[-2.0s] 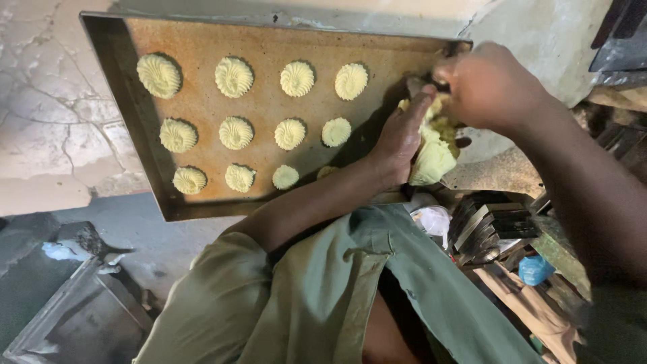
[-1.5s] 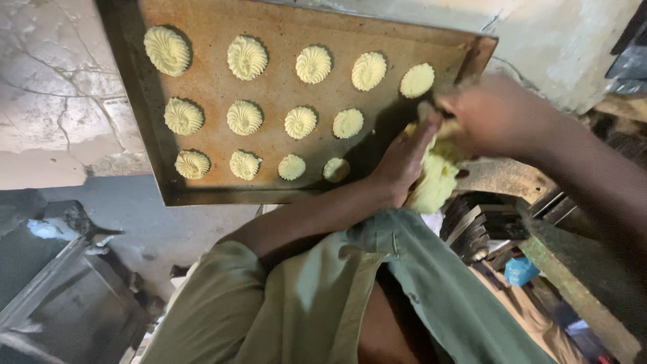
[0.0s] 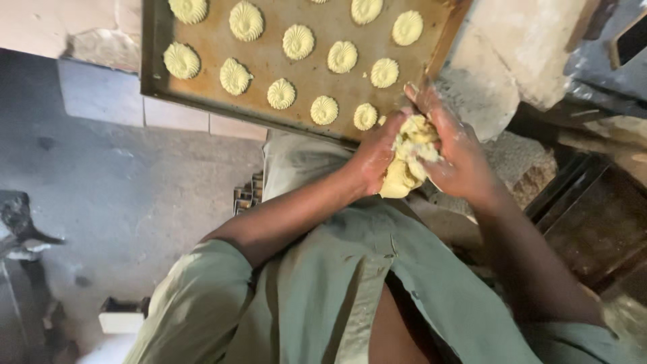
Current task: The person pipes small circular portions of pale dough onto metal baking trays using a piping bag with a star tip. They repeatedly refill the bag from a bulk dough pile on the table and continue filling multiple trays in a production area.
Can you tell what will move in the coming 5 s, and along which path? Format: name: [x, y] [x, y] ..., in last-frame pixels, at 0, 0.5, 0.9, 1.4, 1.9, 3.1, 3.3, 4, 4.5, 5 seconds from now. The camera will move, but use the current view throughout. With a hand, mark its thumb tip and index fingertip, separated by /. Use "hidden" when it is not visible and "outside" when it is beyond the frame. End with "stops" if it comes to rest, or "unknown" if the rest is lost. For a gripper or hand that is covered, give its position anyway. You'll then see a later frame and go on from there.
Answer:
lump of pale yellow dough: [409, 155] [567, 121] [324, 33] [233, 76] [286, 75] [275, 52] [280, 93] [280, 60] [279, 88] [333, 101]
metal star piping tip: [449, 96] [631, 7] outside [253, 25] [322, 26] [308, 2] [324, 50] outside [336, 25] [369, 55]
left hand: [402, 109]/[427, 118] [567, 42]/[605, 7] outside [266, 61]/[271, 57] [329, 73]/[320, 7] [301, 6]/[316, 30] [306, 56]/[327, 54] [298, 2]/outside [317, 65]/[345, 77] [354, 53]/[372, 102]
right hand: [413, 145]/[426, 83] [619, 207]/[642, 115] [425, 61]/[488, 17] [356, 57]/[386, 20] [337, 54]/outside [286, 76]/[332, 6] [287, 108]/[312, 59] [322, 6]/outside [272, 61]/outside [462, 50]/[523, 10]

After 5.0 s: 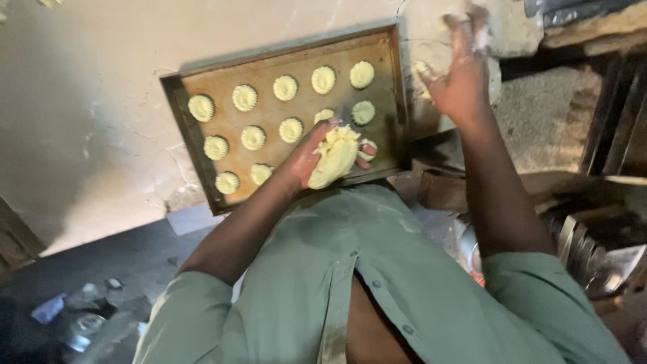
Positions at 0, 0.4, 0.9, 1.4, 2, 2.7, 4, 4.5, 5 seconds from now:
metal baking tray: [290, 121] [290, 121] [293, 122] [294, 121] [407, 299] outside hidden hidden hidden
lump of pale yellow dough: [335, 157] [357, 159] [381, 160] [242, 180] [332, 209] [379, 246] [108, 288] [134, 273] [188, 231]
metal star piping tip: [343, 112] [347, 120] [373, 111] [247, 137] [368, 192] [410, 228] [60, 273] [92, 258] [146, 218]
left hand: [331, 118]/[364, 140] [346, 125]/[370, 131] [382, 123]/[385, 111] [238, 143]/[266, 161] [354, 182]/[358, 207] [404, 226]/[398, 240] [70, 283]/[88, 263] [98, 269]/[123, 247] [147, 229]/[170, 207]
right hand: [409, 71]/[440, 16] [411, 82]/[420, 47] [404, 80]/[390, 76] [392, 156]/[400, 151] outside [410, 285]/[403, 276] outside unknown

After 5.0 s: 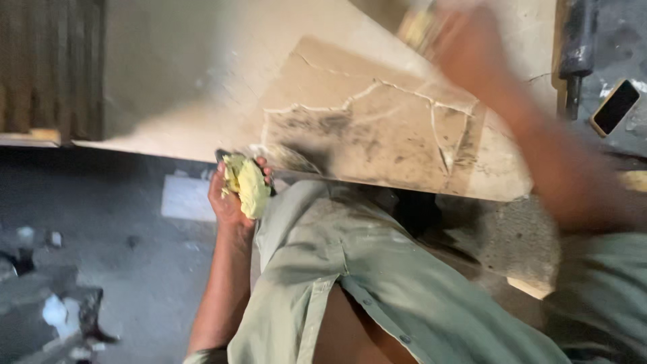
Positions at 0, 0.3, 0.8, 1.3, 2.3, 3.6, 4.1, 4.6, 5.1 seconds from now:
metal baking tray: [389, 12] [400, 123] [370, 137] stops
lump of pale yellow dough: [246, 184] [291, 185] [344, 160] [350, 131] [349, 175] [364, 168] [378, 143] [373, 156] [375, 183]
metal star piping tip: [222, 156] [269, 152] [338, 132] [327, 112] [321, 155] [356, 139] [357, 120] [355, 135] [352, 160]
left hand: [218, 165]/[244, 158] [265, 164]/[293, 157] [339, 130]/[355, 136] [331, 109]/[346, 113] [322, 151]/[339, 148] [355, 143]/[368, 148] [365, 122]/[378, 126] [360, 134]/[371, 140] [355, 156]/[372, 162]
right hand: [409, 68]/[410, 68] [326, 175]/[327, 168] [352, 146]/[351, 131] [342, 113]/[340, 105] [335, 154]/[327, 143] [377, 156]/[367, 131] [379, 122]/[374, 116] [378, 141]/[375, 136] [368, 162]/[364, 154]

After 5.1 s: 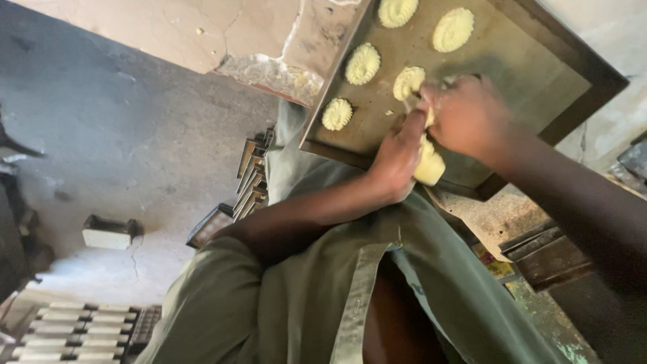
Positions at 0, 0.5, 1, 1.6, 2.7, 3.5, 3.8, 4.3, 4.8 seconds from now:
lump of pale yellow dough: [429, 157] [408, 160] [395, 166] [458, 214] [478, 133] [463, 134] [448, 147] [437, 177] [417, 187]
metal star piping tip: [412, 102] [391, 117] [383, 128] hidden [474, 88] [451, 94] [436, 106] [419, 143] [406, 151]
left hand: [424, 106]/[437, 116] [397, 129]/[412, 128] [383, 135]/[402, 134] [469, 176]/[481, 183] [490, 94]/[492, 99] [462, 104]/[472, 116] [445, 115]/[457, 122] [430, 143]/[441, 146] [414, 158]/[425, 157]
right hand: [436, 122]/[434, 101] [418, 142]/[413, 119] [416, 177]/[409, 139] [454, 221]/[497, 168] [497, 122]/[495, 111] [475, 121]/[471, 103] [448, 117]/[453, 109] [445, 173]/[438, 148] [422, 163]/[425, 150]

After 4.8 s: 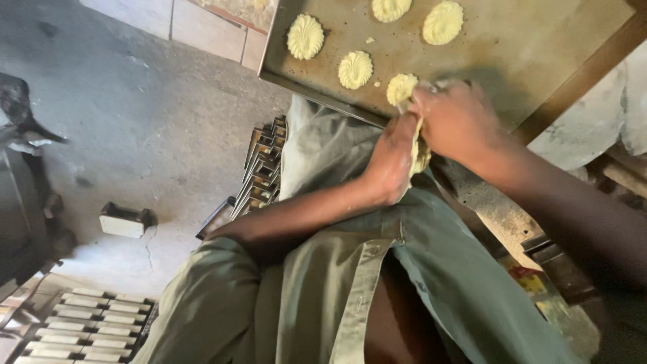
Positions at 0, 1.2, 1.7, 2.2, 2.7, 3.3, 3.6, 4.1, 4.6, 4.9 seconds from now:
lump of pale yellow dough: [420, 150] [539, 61] [527, 92] [500, 104] [485, 121] [500, 124] [490, 137] [464, 117] [517, 67] [441, 107]
metal star piping tip: [406, 105] [528, 15] [513, 57] [483, 64] [477, 69] [500, 93] [516, 102] [517, 93] outside [536, 18]
left hand: [416, 112]/[430, 114] [544, 21]/[554, 35] [519, 62]/[535, 74] [498, 67]/[506, 74] [486, 76]/[502, 81] [509, 99]/[507, 109] [516, 105]/[519, 128] [513, 127]/[523, 90] [496, 42]/[508, 7] [481, 74]/[480, 92]
right hand: [426, 119]/[429, 104] [555, 43]/[562, 30] [533, 89]/[541, 72] [518, 101]/[521, 79] [492, 84]/[500, 72] [503, 188]/[560, 139] [494, 198]/[559, 150] [469, 113]/[584, 3] [524, 58]/outside [427, 120]/outside

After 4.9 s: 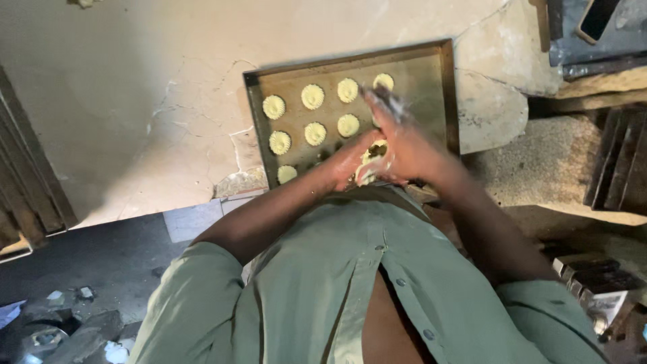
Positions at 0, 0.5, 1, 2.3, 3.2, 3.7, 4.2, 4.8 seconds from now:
lump of pale yellow dough: [371, 162] [406, 126] [443, 122] [420, 172] [423, 171] [438, 154] [420, 155] [336, 172]
metal star piping tip: [371, 104] [405, 96] [427, 104] [403, 152] [393, 157] [423, 130] [405, 129] hidden
left hand: [378, 135]/[393, 140] [402, 103]/[416, 118] [437, 112]/[431, 106] [407, 152]/[415, 154] [400, 156]/[417, 151] [424, 131]/[433, 130] [411, 131]/[419, 132] [323, 147]/[341, 144]
right hand: [363, 173]/[374, 84] [431, 117]/[460, 64] [464, 57]/[427, 67] [426, 166]/[420, 152] [397, 156]/[402, 149] [448, 164]/[430, 131] [451, 176]/[446, 127] [329, 187]/[316, 125]

